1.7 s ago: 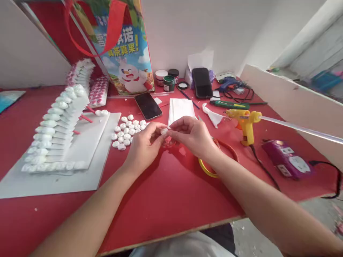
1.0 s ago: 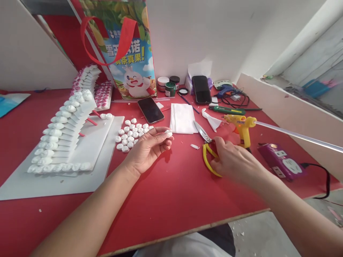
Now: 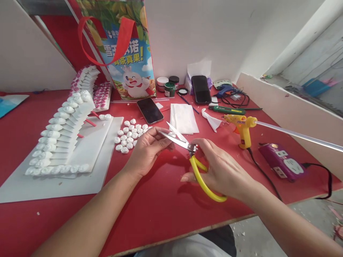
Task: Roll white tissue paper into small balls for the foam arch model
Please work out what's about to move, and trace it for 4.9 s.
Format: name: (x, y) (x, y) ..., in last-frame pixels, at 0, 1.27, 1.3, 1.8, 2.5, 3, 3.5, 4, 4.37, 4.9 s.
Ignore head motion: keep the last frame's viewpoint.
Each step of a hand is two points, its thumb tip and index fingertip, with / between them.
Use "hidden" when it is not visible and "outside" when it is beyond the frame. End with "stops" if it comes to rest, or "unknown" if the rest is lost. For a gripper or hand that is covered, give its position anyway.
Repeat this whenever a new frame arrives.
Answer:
small white tissue ball: (171, 135) (172, 135) (172, 135) (168, 134) (171, 133) (168, 133) (170, 134) (170, 136) (157, 126) (138, 111)
scissors with yellow and red handles: (195, 156) (211, 144) (212, 145) (214, 146) stops
left hand: (175, 139)/(171, 134) (174, 138)/(171, 134) (174, 138)/(171, 134) (170, 138)/(171, 132) (170, 134)/(171, 127) (170, 134)/(169, 128) (171, 136)/(172, 130) (171, 137)/(173, 131) (172, 140)/(177, 134) (142, 109)/(139, 109)
right hand: (180, 172)/(192, 149) (207, 148)/(213, 145) (209, 147)/(215, 145) (173, 140)/(178, 130) (167, 134)/(169, 137) (165, 137)/(171, 133) (163, 137)/(172, 135) (167, 134)/(176, 135) (164, 139)/(175, 138) (176, 123)/(187, 130)

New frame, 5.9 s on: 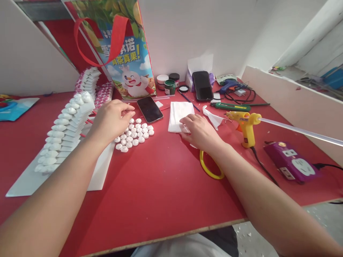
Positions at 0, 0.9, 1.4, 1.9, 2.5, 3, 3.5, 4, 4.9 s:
white tissue sheet: (181, 114) (178, 118) (175, 118) (171, 136) (176, 142) (176, 145) (176, 147) stops
left hand: (135, 113)/(137, 113) (164, 135)/(158, 141) (161, 125)/(163, 129) (162, 130)/(160, 128) (151, 130)/(157, 128) (153, 128)/(162, 127) (164, 133)/(162, 141) (169, 140)/(172, 138) (163, 138)/(166, 133)
right hand: (182, 132)/(180, 125) (186, 124)/(187, 128) (187, 115)/(188, 111) (172, 133)/(176, 126) (179, 125)/(177, 126) (183, 131)/(178, 134) (181, 129)/(179, 129) (171, 138)/(176, 139) (182, 137)/(175, 135)

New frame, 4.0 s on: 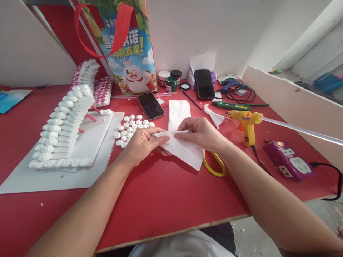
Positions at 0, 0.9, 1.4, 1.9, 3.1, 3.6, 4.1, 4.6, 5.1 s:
white tissue sheet: (182, 146) (185, 145) (183, 144) (183, 140) (188, 152) (188, 153) (188, 152) (189, 157) (190, 178)
left hand: (173, 137)/(175, 135) (167, 135)/(170, 129) (170, 135)/(173, 131) (164, 131)/(167, 129) (168, 140)/(173, 139) (168, 141)/(173, 139) (167, 141)/(173, 139) (167, 142)/(174, 141) (167, 150)/(174, 152)
right hand: (174, 136)/(179, 136) (186, 134)/(179, 132) (177, 141)/(176, 133) (181, 135)/(174, 135) (186, 118)/(198, 124) (192, 125)/(196, 120) (188, 123)/(195, 124) (185, 128)/(195, 123) (179, 137)/(178, 131)

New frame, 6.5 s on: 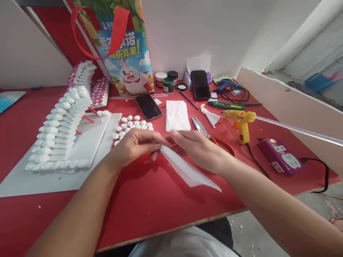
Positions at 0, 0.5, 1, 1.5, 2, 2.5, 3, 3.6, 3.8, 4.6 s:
white tissue sheet: (188, 171) (186, 153) (193, 152) (170, 137) (193, 153) (168, 140) (195, 147) (177, 139) (175, 139) (191, 157)
left hand: (163, 146)/(168, 147) (166, 142)/(170, 139) (164, 136)/(174, 136) (164, 134)/(168, 138) (160, 132)/(167, 135) (164, 137)/(162, 144) (163, 137)/(176, 133) (164, 139)/(164, 147) (166, 137)/(163, 146) (167, 134)/(171, 138)
right hand: (169, 131)/(166, 151) (163, 139)/(168, 151) (167, 141)/(175, 147) (168, 138)/(171, 144) (166, 135)/(172, 138) (169, 141)/(171, 145) (172, 139)/(178, 139) (170, 141)/(174, 143) (174, 140)/(176, 143) (170, 132)/(172, 137)

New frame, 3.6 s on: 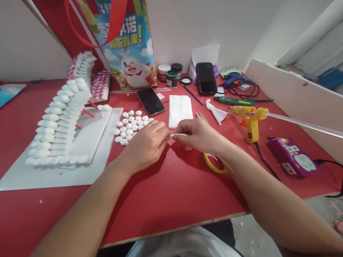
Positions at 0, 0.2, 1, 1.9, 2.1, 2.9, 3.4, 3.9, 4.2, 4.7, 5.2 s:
white tissue sheet: (181, 136) (179, 136) (195, 156) (194, 157) (196, 157) (184, 148) (192, 146) (191, 145) (191, 144) (191, 150) (189, 149)
left hand: (167, 135)/(167, 144) (169, 134)/(165, 144) (170, 131)/(174, 134) (172, 127)/(180, 126) (170, 127)/(179, 127) (166, 132)/(181, 127) (168, 126)/(176, 126) (167, 125)/(173, 126) (167, 125)/(171, 126) (168, 125)/(172, 126) (168, 127)/(175, 129)
right hand: (173, 138)/(177, 140) (177, 136)/(179, 140) (173, 129)/(176, 134) (172, 128)/(171, 132) (172, 127)/(170, 131) (166, 118)/(185, 137) (186, 118)/(184, 117) (186, 122)/(192, 111) (169, 123)/(176, 125) (170, 120)/(179, 130) (169, 123)/(173, 128)

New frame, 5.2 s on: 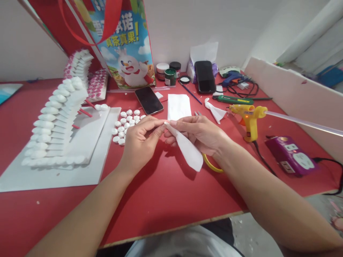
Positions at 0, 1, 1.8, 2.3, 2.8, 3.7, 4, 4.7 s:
right hand: (167, 122)/(171, 128) (170, 127)/(172, 130) (172, 125)/(170, 128) (172, 126)/(169, 130) (172, 127)/(169, 129) (165, 123)/(173, 124) (171, 126)/(177, 132) (167, 128)/(169, 138)

